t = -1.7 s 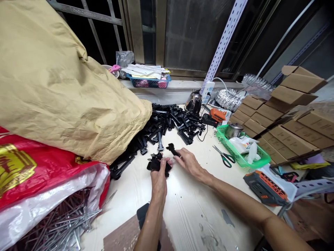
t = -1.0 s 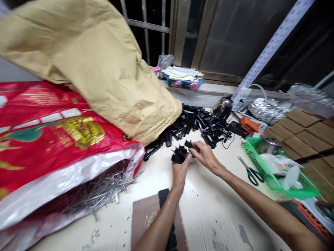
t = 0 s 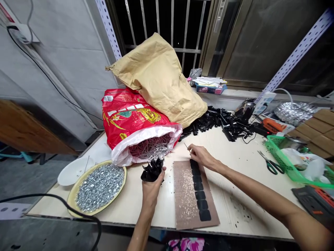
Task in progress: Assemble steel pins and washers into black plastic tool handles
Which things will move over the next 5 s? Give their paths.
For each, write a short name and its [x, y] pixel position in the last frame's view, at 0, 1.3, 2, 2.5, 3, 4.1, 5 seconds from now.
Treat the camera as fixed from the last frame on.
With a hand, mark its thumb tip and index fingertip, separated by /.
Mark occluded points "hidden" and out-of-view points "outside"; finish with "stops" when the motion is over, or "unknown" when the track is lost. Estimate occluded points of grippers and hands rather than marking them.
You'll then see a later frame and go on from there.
bunch of black plastic handles: [152, 171] [150, 178] [152, 176] [147, 179] [144, 180] [147, 182] [145, 172]
left hand: [165, 170]/[162, 167] [162, 177]/[158, 172] [158, 181]/[154, 178] [159, 180]/[154, 174] [153, 180]/[147, 177] [152, 189]/[148, 186] [155, 175]/[150, 175]
right hand: [190, 153]/[187, 152] [170, 146]/[169, 144] [161, 162]/[159, 165] [170, 159]/[166, 159] [178, 172]/[176, 174] [156, 154]/[158, 153] [167, 138]/[165, 135]

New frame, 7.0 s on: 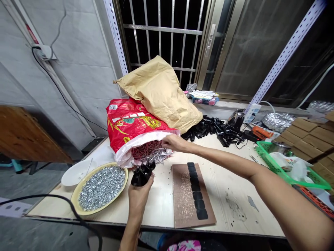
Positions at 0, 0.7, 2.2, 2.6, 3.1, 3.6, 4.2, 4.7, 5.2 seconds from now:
bunch of black plastic handles: [142, 174] [142, 172] [147, 162] [154, 158] [164, 158] [151, 162] [148, 164] [145, 163] [151, 164]
left hand: [154, 175]/[147, 173] [152, 174]/[147, 173] [160, 163]/[154, 157] [158, 158]/[155, 152] [170, 164]/[168, 160] [164, 157]/[160, 160] [165, 156]/[161, 156] [163, 154]/[159, 150] [167, 155]/[163, 152]
right hand: [163, 147]/[165, 149] [174, 159]/[173, 159] [165, 158]/[160, 146] [162, 156]/[161, 146] [168, 157]/[165, 153] [178, 157]/[176, 149] [180, 156]/[178, 153] [182, 157]/[179, 154] [183, 156]/[181, 154]

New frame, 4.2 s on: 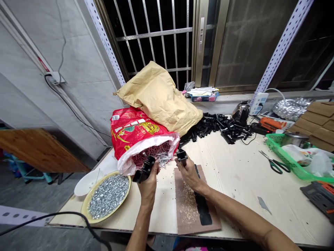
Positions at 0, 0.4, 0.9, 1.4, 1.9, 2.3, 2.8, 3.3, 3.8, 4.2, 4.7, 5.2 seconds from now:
bunch of black plastic handles: [145, 170] [141, 170] [148, 170] [151, 167] [176, 148] [188, 145] [194, 150] [192, 155] stops
black plastic handle with steel pin: hidden hidden hidden hidden hidden hidden [203, 155] [200, 165] [196, 178] [198, 181] [201, 183] [206, 188]
handful of small steel washers: hidden hidden hidden hidden hidden hidden hidden hidden hidden hidden [89, 193] [125, 195]
left hand: [159, 162]/[157, 161] [157, 160]/[154, 156] [161, 160]/[159, 158] [162, 161]/[162, 157] [182, 148]/[179, 146] [191, 152]/[192, 146] [195, 153]/[197, 143] [186, 183]/[189, 165] [124, 194]/[118, 184] [123, 191]/[121, 191] [117, 187]/[117, 191] [148, 189]/[148, 194]
right hand: [176, 160]/[175, 156] [178, 160]/[176, 157] [180, 159]/[179, 157] [182, 158]/[183, 158] [185, 142]/[175, 145] [191, 143]/[188, 153] [205, 142]/[203, 146] unknown

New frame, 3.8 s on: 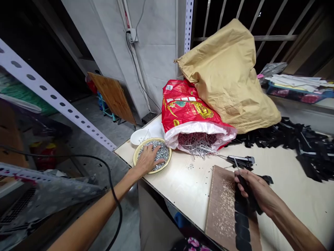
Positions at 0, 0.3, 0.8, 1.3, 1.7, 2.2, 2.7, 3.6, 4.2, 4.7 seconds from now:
black plastic handle with steel pin: [249, 193] [249, 196] [251, 200] [261, 213] [272, 228] [280, 232] [286, 236] [259, 195] [257, 194] [260, 197]
handful of small steel washers: hidden hidden [154, 150] [180, 166] [182, 171] [182, 171] [179, 171] stops
left hand: [164, 159]/[160, 147] [163, 156]/[161, 155] [161, 151]/[159, 154] [188, 169]/[185, 172] [194, 177]/[190, 176] [201, 177]/[199, 177] [214, 160]/[213, 159] [240, 171]/[232, 168] [233, 170]/[228, 168] [237, 175]/[230, 170]
right hand: [240, 172]/[236, 174] [240, 177]/[236, 179] [244, 181]/[238, 183] [255, 192]/[250, 191] [266, 203]/[261, 203] [274, 204]/[268, 209] [282, 208]/[273, 212] [250, 183]/[240, 172] [247, 182]/[239, 174] [248, 182]/[246, 182]

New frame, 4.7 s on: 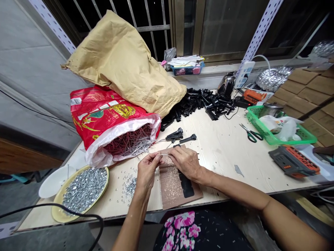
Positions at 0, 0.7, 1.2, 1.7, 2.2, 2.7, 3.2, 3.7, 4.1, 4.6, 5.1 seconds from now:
black plastic handle with steel pin: [184, 159] [190, 160] [191, 158] [203, 142] [206, 149] [206, 137] [213, 147] [218, 151] stops
black plastic handle with steel pin: [188, 139] [188, 139] [188, 139] [188, 139] [188, 139] [188, 139] [188, 139] [185, 138] [186, 139] [193, 159] [191, 172]
left hand: [161, 156]/[160, 154] [164, 156]/[162, 155] [167, 157]/[165, 157] [168, 159]/[167, 156] [167, 160]/[166, 157] [168, 160]/[167, 157] [167, 161]/[166, 158] [142, 170]/[142, 166] [157, 193]/[159, 187] [160, 195]/[163, 195] [153, 180]/[153, 180]
right hand: [171, 156]/[172, 156] [168, 158]/[170, 157] [171, 158]/[172, 157] [185, 146]/[186, 147] [190, 163]/[193, 167] [190, 161]/[192, 166] [196, 161]/[196, 161] [181, 142]/[179, 142] [187, 139]/[186, 140] [180, 159]/[178, 158] [168, 180]/[163, 180]

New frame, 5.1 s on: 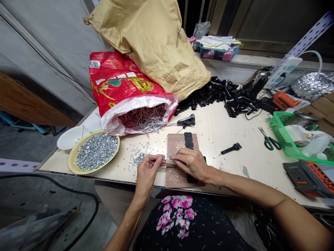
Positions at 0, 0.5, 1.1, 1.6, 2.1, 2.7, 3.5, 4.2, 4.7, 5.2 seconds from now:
black plastic handle with steel pin: [198, 160] [200, 160] [202, 159] [204, 158] [200, 158] [203, 157] stops
left hand: [162, 157]/[161, 157] [166, 159]/[164, 157] [172, 155]/[170, 154] [173, 155]/[171, 154] [175, 153]/[172, 152] [177, 152]/[175, 151] [178, 150]/[177, 149] stops
right hand: [176, 161]/[170, 160] [177, 159]/[175, 158] [181, 157]/[181, 157] [181, 155]/[181, 155] [182, 154]/[182, 155] [183, 153]/[184, 153] stops

